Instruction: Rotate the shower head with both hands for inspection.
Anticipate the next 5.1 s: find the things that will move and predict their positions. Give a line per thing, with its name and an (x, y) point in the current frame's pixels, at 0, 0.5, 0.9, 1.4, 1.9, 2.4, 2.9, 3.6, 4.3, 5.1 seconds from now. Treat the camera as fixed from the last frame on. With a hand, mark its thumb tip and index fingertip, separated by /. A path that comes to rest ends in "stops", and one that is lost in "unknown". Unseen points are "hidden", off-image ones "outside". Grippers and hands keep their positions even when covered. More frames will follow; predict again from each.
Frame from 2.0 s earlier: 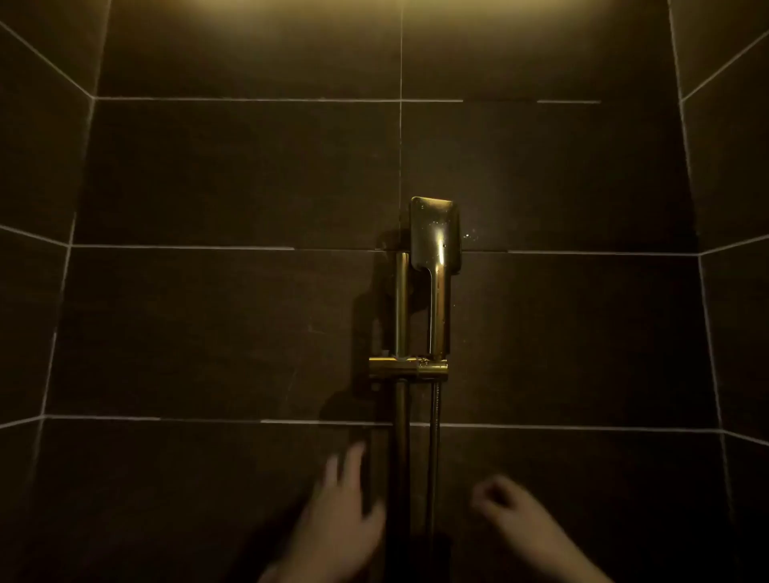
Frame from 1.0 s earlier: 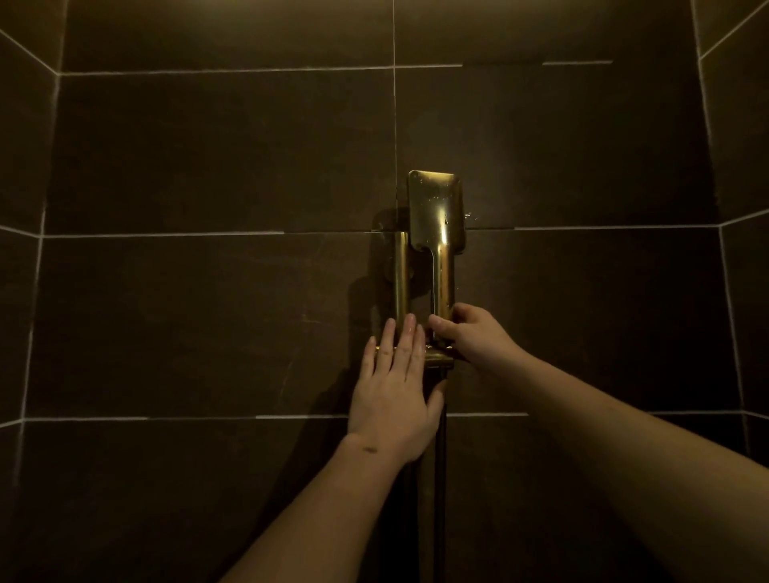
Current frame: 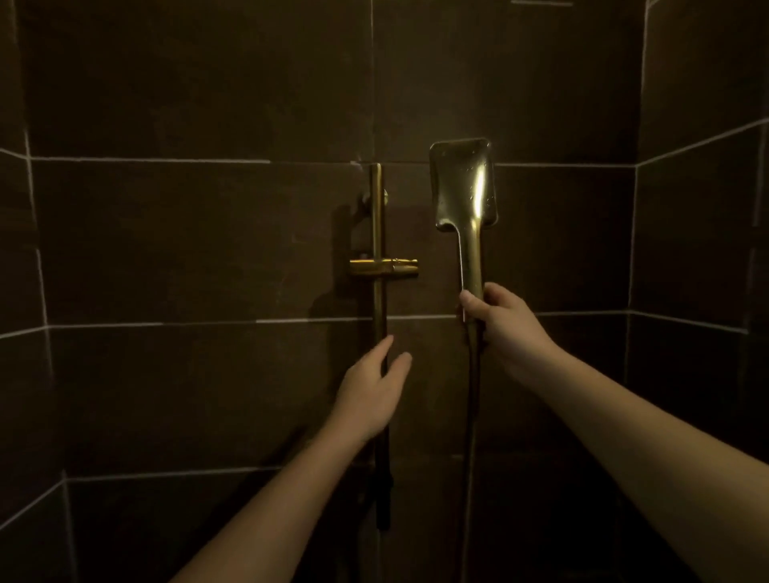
gold handheld shower head: (467, 216) (485, 447) (456, 537) outside outside outside outside (382, 550) outside outside
metal shower hose: (470, 463) outside outside outside outside outside outside outside outside outside
left hand: (408, 347)/(394, 329) (501, 497)/(504, 500) (465, 571)/(482, 578) outside outside outside outside (408, 546)/(416, 571) outside outside
right hand: (460, 294)/(461, 292) (498, 574)/(480, 541) outside outside outside outside outside outside outside outside

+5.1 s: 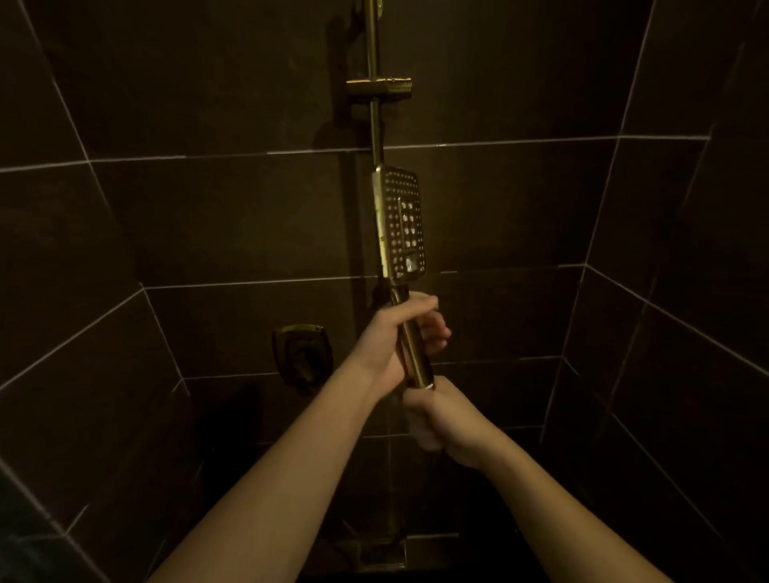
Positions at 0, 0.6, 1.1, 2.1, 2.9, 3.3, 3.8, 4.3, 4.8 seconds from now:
gold handheld shower head: (401, 269) (370, 303) (360, 278) (391, 239) (394, 255) (390, 264) (406, 262) (398, 270) (383, 276)
metal shower hose: (442, 499) (448, 503) (435, 491) (438, 474) (414, 486) (416, 482) (416, 491) (426, 495) (434, 506)
left hand: (439, 305)/(439, 307) (412, 299)/(410, 317) (410, 280)/(411, 312) (409, 251)/(425, 279) (415, 266)/(428, 289) (403, 288)/(417, 295) (424, 289)/(427, 298) (436, 302)/(425, 290) (423, 295)/(424, 310)
right hand: (395, 403)/(400, 404) (392, 402)/(400, 407) (385, 405)/(410, 400) (397, 361)/(394, 367) (383, 375)/(380, 380) (394, 379)/(391, 385) (384, 387)/(380, 391) (395, 392)/(389, 400) (392, 407)/(396, 405)

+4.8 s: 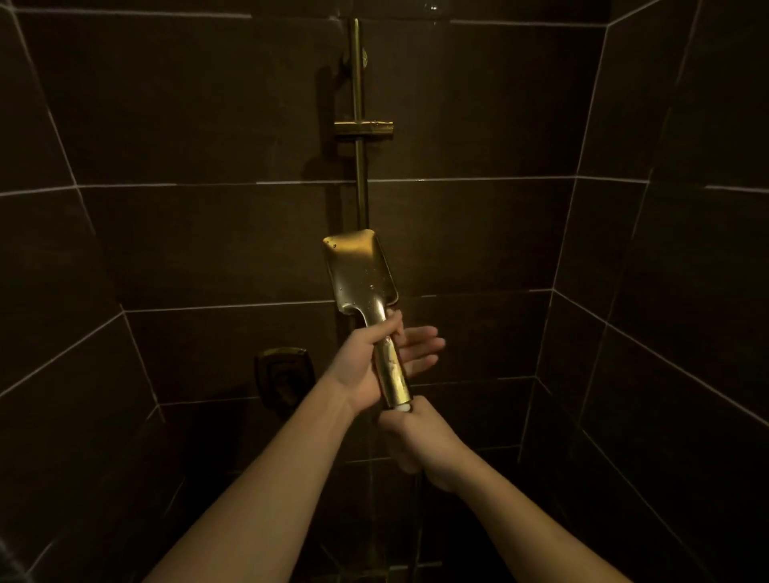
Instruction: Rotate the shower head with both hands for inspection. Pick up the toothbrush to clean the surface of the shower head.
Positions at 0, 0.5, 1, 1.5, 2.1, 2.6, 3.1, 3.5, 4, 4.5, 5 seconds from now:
gold handheld shower head: (369, 301) (347, 294) (361, 287) (342, 279) (306, 222) (277, 202) (269, 199) (309, 216) (442, 330) (637, 489) (646, 522)
metal shower hose: (418, 517) (463, 491) (476, 465) (456, 434) (397, 317) (377, 258) (376, 264) (375, 268) (376, 283) stops
left hand: (406, 317)/(407, 331) (367, 307)/(367, 312) (380, 302)/(369, 284) (363, 293)/(354, 280) (334, 238)/(328, 231) (303, 218)/(300, 213) (292, 216)/(291, 208) (331, 231)/(329, 228) (454, 363)/(448, 365) (635, 538)/(625, 528) (640, 573)/(632, 554)
right hand: (378, 424)/(381, 421) (416, 391)/(417, 383) (431, 376)/(430, 373) (421, 339)/(421, 329) (412, 178)/(416, 165) (396, 107)/(398, 88) (383, 114)/(383, 122) (375, 143)/(386, 114) (553, 352)/(571, 328) outside outside

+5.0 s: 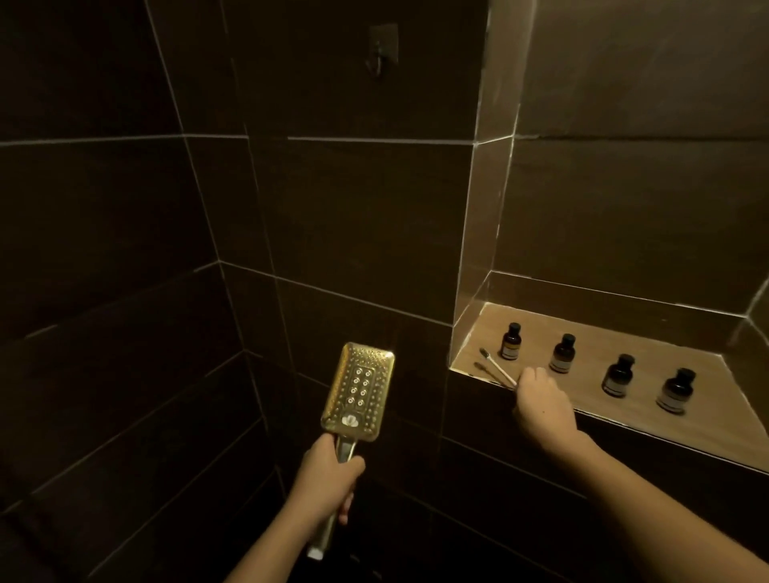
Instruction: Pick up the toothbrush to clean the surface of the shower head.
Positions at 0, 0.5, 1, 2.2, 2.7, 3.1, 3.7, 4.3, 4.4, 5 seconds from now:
gold handheld shower head: (350, 424) (186, 539) outside outside outside outside outside outside outside outside
white toothbrush: (503, 373) (259, 473) (45, 553) (89, 519) (84, 549) outside (123, 505) (117, 547) outside (146, 481)
left hand: (359, 465)/(351, 455) (212, 572)/(130, 509) outside outside outside outside outside outside outside outside
right hand: (513, 401)/(517, 387) (255, 503)/(233, 470) outside (135, 541)/(64, 527) (133, 581)/(56, 564) outside (174, 526)/(108, 511) (171, 582)/(101, 561) outside (191, 508)/(132, 488)

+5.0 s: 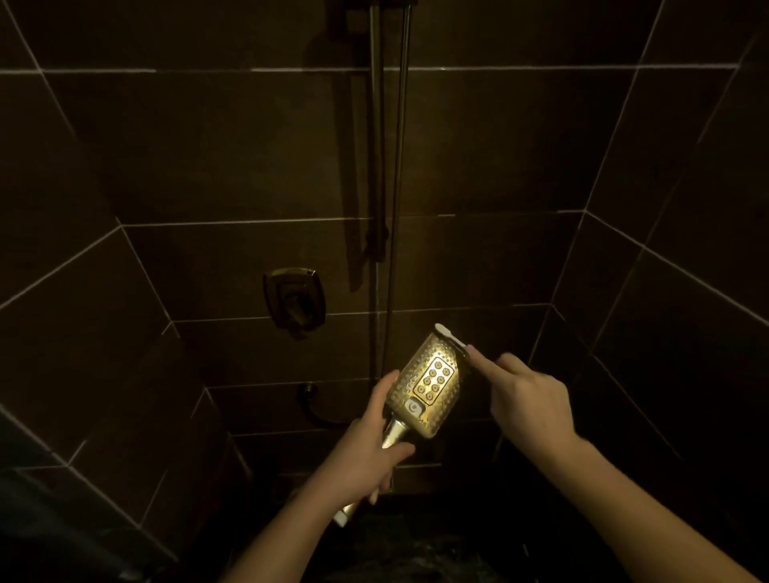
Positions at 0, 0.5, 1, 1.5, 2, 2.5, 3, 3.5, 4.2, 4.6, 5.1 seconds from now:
gold handheld shower head: (413, 411) (414, 412) (421, 431) (412, 408) (404, 407) (373, 408) (348, 420) (372, 419) (413, 386) (410, 399) (386, 407)
white toothbrush: (464, 347) (432, 399) (433, 425) (437, 393) (423, 423) (389, 406) (363, 430) (386, 429) (448, 381) (457, 392) (442, 380)
left hand: (413, 444)/(400, 365) (416, 445)/(397, 367) (407, 461)/(421, 381) (382, 432)/(426, 360) (375, 432)/(413, 358) (354, 438)/(377, 361) (323, 442)/(363, 371) (349, 439)/(385, 370) (431, 417)/(394, 359) (422, 433)/(391, 363) (398, 443)/(367, 369)
right hand: (491, 387)/(470, 344) (463, 444)/(437, 396) (479, 459)/(437, 421) (477, 424)/(439, 387) (469, 443)/(425, 414) (435, 439)/(398, 396) (407, 444)/(367, 416) (428, 435)/(385, 413) (479, 441)/(458, 381) (498, 430)/(468, 386) (480, 424)/(452, 375)

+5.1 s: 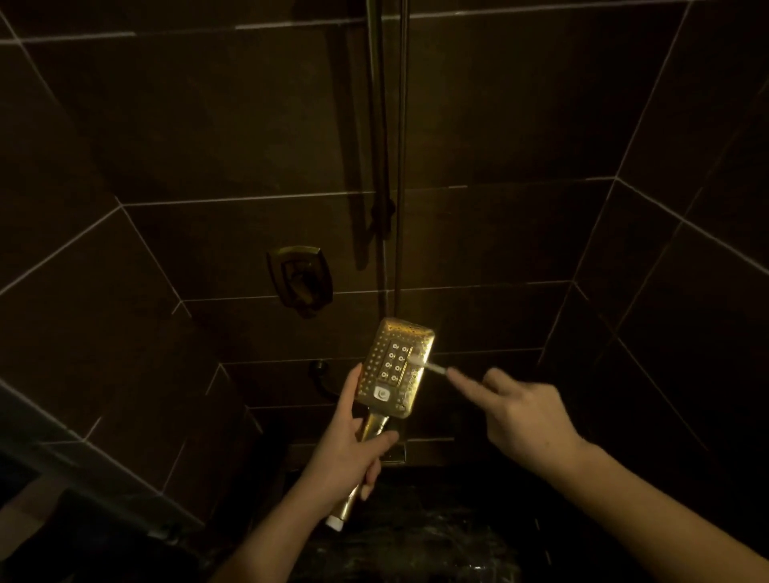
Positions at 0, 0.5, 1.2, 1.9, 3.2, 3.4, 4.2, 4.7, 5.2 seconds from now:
gold handheld shower head: (382, 398) (343, 409) (336, 397) (343, 408) (366, 397) (363, 399) (374, 391) (379, 395) (372, 395)
white toothbrush: (443, 370) (378, 433) (397, 388) (394, 347) (437, 341) (434, 351) (417, 376) (437, 351) (398, 401)
left hand: (394, 435)/(362, 359) (356, 450)/(322, 367) (349, 437)/(316, 353) (352, 439)/(323, 360) (371, 430)/(348, 352) (369, 431)/(347, 353) (380, 424)/(354, 347) (384, 429)/(364, 352) (378, 429)/(358, 353)
right hand: (483, 417)/(453, 367) (431, 478)/(389, 431) (447, 429)/(406, 383) (432, 394)/(400, 344) (466, 393)/(445, 339) (462, 405)/(443, 350) (452, 427)/(425, 370) (468, 405)/(445, 349) (443, 459)/(408, 393)

